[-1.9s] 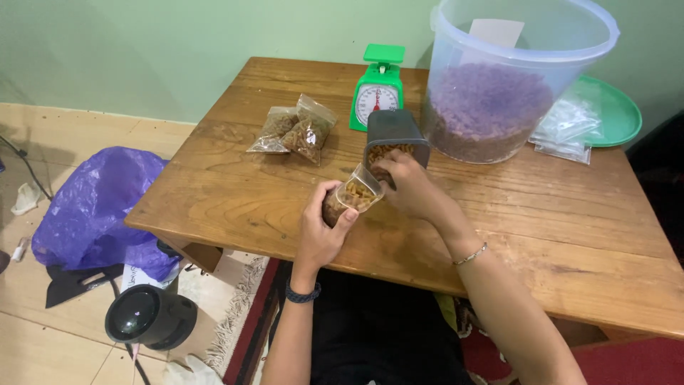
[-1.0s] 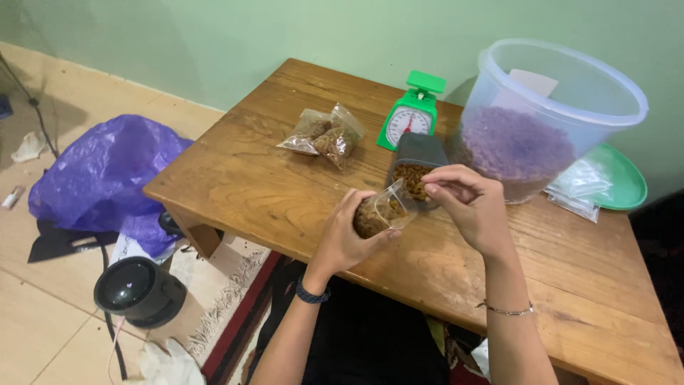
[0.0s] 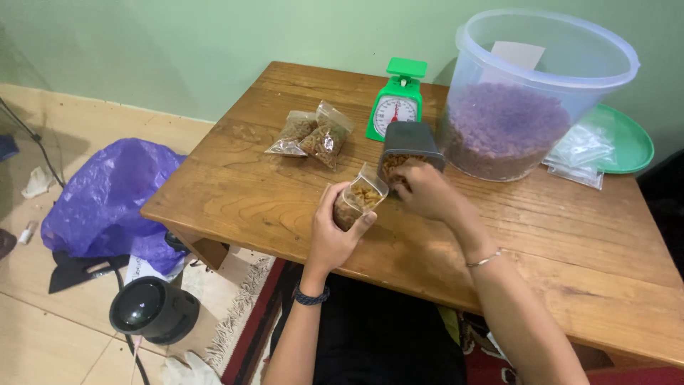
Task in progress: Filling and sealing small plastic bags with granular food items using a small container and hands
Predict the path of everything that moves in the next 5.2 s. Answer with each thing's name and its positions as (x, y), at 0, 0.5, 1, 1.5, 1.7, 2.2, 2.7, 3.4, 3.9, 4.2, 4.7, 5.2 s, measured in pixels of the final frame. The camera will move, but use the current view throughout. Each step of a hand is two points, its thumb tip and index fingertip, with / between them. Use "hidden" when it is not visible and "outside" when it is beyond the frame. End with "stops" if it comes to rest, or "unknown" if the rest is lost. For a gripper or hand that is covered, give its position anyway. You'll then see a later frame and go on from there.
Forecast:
small clear zip bag of brown snacks: (358, 199) (365, 204) (363, 205) (365, 205) (369, 206) (370, 206) (371, 207) (375, 207) stops
left hand: (376, 214)/(356, 185) (382, 222)/(363, 192) (376, 223)/(363, 191) (380, 221)/(362, 191) (384, 224)/(366, 191) (384, 226)/(367, 190) (385, 226)/(369, 192) (389, 229)/(373, 193) (383, 227)/(372, 194) (387, 229)/(372, 193) stops
right hand: (391, 187)/(392, 181) (407, 188)/(405, 186) (383, 184)/(375, 179) (394, 189)/(394, 179) (396, 189)/(395, 181) (413, 184)/(413, 169) (398, 189)/(395, 180) (393, 188)/(391, 189) (406, 196)/(404, 189) (411, 184)/(405, 176) (402, 202)/(401, 198) (420, 189)/(419, 177)

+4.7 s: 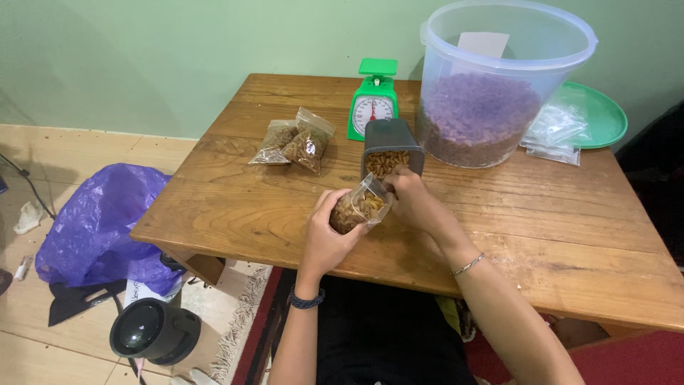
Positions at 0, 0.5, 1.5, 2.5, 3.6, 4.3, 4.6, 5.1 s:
right hand: (388, 197)/(387, 193) (401, 183)/(399, 171) (396, 210)/(388, 199) (387, 181)/(380, 170) (380, 202)/(376, 186) (401, 216)/(394, 213) (373, 185)/(372, 176) (388, 163)/(379, 177)

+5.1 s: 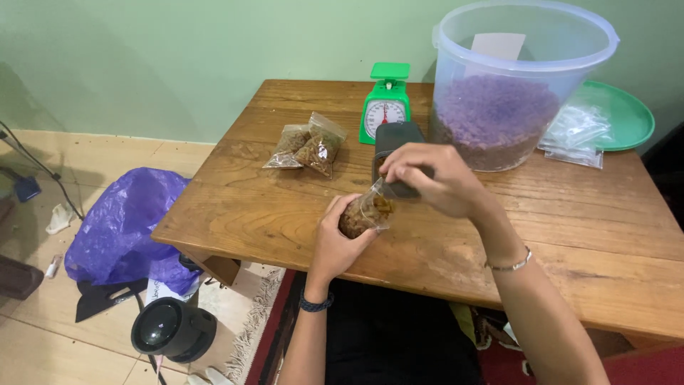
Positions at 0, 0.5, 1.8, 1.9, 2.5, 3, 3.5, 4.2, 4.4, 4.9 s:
right hand: (396, 167)/(388, 181) (395, 185)/(390, 171) (382, 189)/(380, 175) (388, 179)/(384, 170) (406, 193)/(397, 187) (393, 188)/(395, 175) (400, 191)/(398, 188) (393, 187)/(388, 182) (393, 187)/(391, 185) (409, 178)/(404, 176)

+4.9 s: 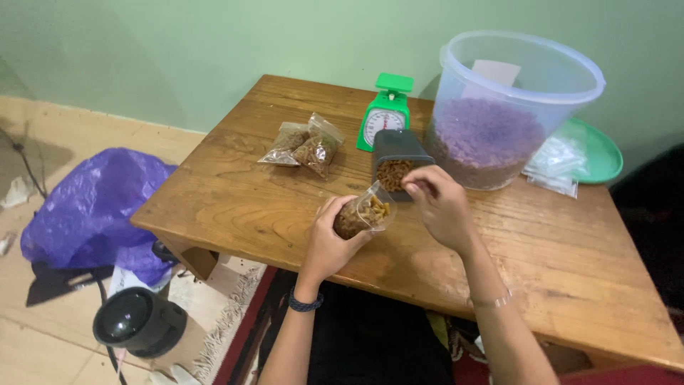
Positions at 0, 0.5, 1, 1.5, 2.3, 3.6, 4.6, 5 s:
dark gray square container of snacks: (401, 161) (401, 161) (400, 161) (409, 186) stops
right hand: (409, 185)/(404, 183) (381, 198)/(374, 196) (413, 197)/(411, 190) (444, 226)/(439, 214) (395, 210)/(396, 209) (411, 208)/(411, 204) (392, 219)/(394, 215) (398, 215)/(395, 206)

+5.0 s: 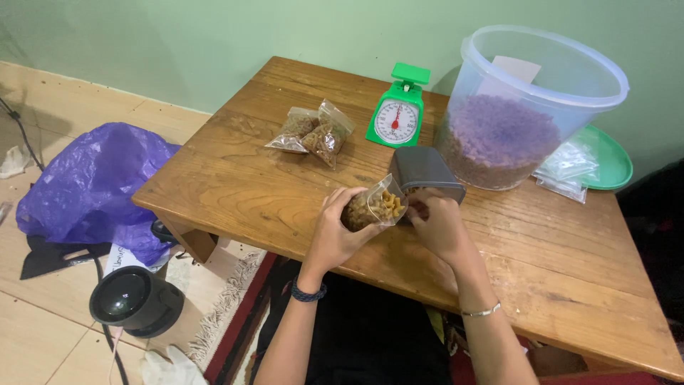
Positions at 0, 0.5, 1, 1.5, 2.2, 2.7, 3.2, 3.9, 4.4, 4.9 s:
small clear zip bag of brown snacks: (374, 206) (373, 206) (360, 197) (369, 203) (369, 207) (373, 209) stops
left hand: (386, 230)/(370, 191) (382, 228)/(369, 192) (380, 216)/(362, 185) (389, 223)/(366, 191) (389, 231)/(368, 194) stops
right hand: (407, 211)/(405, 201) (401, 193)/(401, 182) (420, 223)/(412, 213) (406, 212)/(410, 211) (405, 217)/(401, 213) (410, 215)/(411, 209) (402, 197)/(403, 197) (425, 203)/(425, 198) (400, 328)/(390, 332) (451, 357)/(454, 319)

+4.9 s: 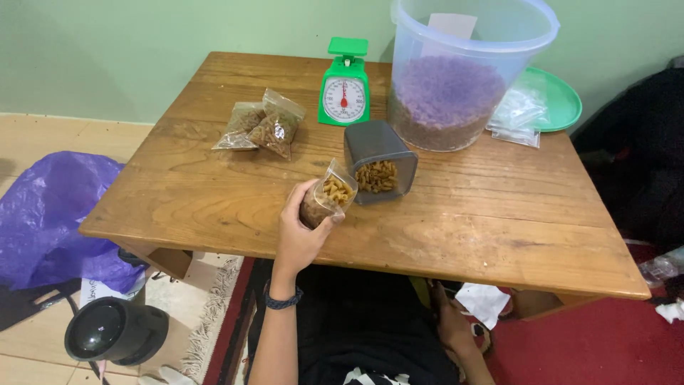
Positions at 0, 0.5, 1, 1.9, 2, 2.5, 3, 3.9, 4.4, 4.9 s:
small clear zip bag of brown snacks: (327, 197) (328, 197) (325, 195) (328, 195) (327, 195) (327, 195) (329, 196) (335, 196) (323, 190) (298, 192)
dark gray square container of snacks: (379, 160) (379, 160) (379, 160) (379, 160) (379, 160) (379, 160) (379, 160) (379, 160) (379, 160) (371, 147)
left hand: (342, 211)/(324, 182) (339, 212)/(326, 184) (346, 215)/(323, 180) (344, 210)/(325, 181) (342, 210)/(325, 182) (345, 215)/(322, 180) (349, 216)/(326, 182) (350, 218)/(330, 182) (345, 209)/(322, 174) (309, 156)/(295, 144)
right hand: (440, 316)/(438, 281) (470, 247)/(445, 231) (403, 275)/(390, 276) (449, 356)/(447, 361) (443, 342)/(435, 337) (387, 190)/(380, 188) (360, 184)/(367, 181) (382, 172)/(374, 166) (358, 193)/(371, 190) (353, 152)/(362, 155)

